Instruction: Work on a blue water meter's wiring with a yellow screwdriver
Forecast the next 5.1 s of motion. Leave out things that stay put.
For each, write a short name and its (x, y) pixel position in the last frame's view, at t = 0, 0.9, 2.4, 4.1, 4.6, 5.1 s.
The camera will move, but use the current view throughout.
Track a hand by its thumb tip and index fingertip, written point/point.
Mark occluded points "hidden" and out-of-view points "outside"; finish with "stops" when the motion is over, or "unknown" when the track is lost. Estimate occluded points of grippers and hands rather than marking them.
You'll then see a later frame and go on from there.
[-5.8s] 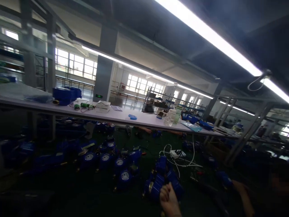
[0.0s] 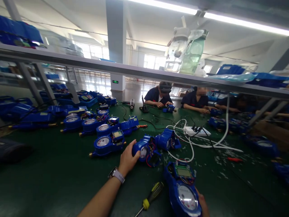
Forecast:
blue water meter with open wiring compartment: (183, 190) (182, 192) (182, 193) (176, 194) (154, 211) outside
blue water meter with green display board: (144, 149) (141, 147) (144, 143) stops
yellow and black screwdriver: (148, 201) (148, 201) (148, 201) (133, 179) (125, 171) (125, 171)
left hand: (138, 150)/(136, 140) (133, 147)/(133, 146) unknown
right hand: (200, 190)/(191, 184) (199, 191)/(190, 183) (200, 190)/(191, 183) (191, 191)/(183, 184) (172, 205)/(163, 191) (162, 214)/(155, 196)

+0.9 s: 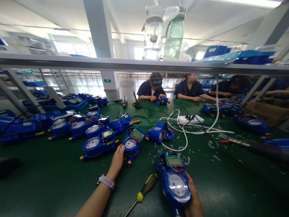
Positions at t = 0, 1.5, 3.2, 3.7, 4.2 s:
blue water meter with open wiring compartment: (174, 180) (174, 181) (168, 184) (144, 203) (133, 211)
yellow and black screwdriver: (142, 194) (142, 194) (125, 175) (117, 169) (117, 169)
right hand: (189, 177)/(182, 171) (189, 177)/(183, 171) (180, 178)/(176, 172) (160, 195)/(154, 183) (150, 206)/(147, 188)

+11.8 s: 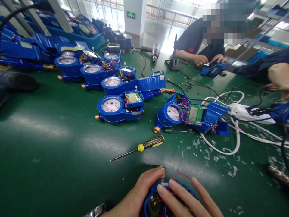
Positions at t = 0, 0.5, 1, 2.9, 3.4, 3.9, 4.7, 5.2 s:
blue water meter with open wiring compartment: (168, 202) (167, 200) (165, 206) outside outside outside outside outside
left hand: outside/(162, 172) outside/(161, 174) outside/(161, 173) outside/(171, 194) (158, 215)/(165, 204) (156, 213)/outside outside (148, 205)/(164, 216)

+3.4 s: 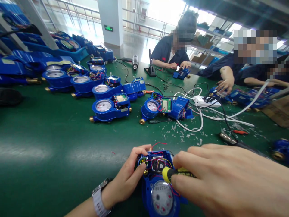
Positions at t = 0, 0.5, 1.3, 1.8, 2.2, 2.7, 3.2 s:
blue water meter with open wiring compartment: (159, 184) (159, 183) (158, 181) (155, 177) (160, 181) (160, 185) (162, 187)
yellow and black screwdriver: (168, 175) (166, 176) (162, 170) (159, 167) (169, 175) (166, 178) (172, 182)
left hand: (145, 161)/(149, 156) (144, 162)/(154, 167) (146, 165)/(154, 167) (140, 161)/(150, 165) (143, 162)/(152, 166) (150, 163)/(150, 161) (153, 166)/(151, 170)
right hand: (178, 174)/(187, 189) (184, 191)/(179, 196) unknown

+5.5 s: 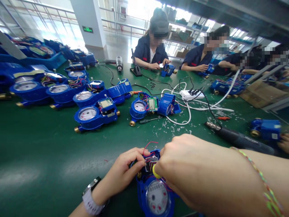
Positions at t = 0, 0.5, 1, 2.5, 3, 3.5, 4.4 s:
yellow and black screwdriver: hidden (159, 173) (162, 179) (167, 176) (161, 176) (155, 176) hidden
left hand: (146, 161)/(146, 168) (155, 161)/(154, 170) (148, 148)/(148, 156) (147, 156)/(146, 166) (147, 149)/(144, 164) (143, 147)/(141, 160) unknown

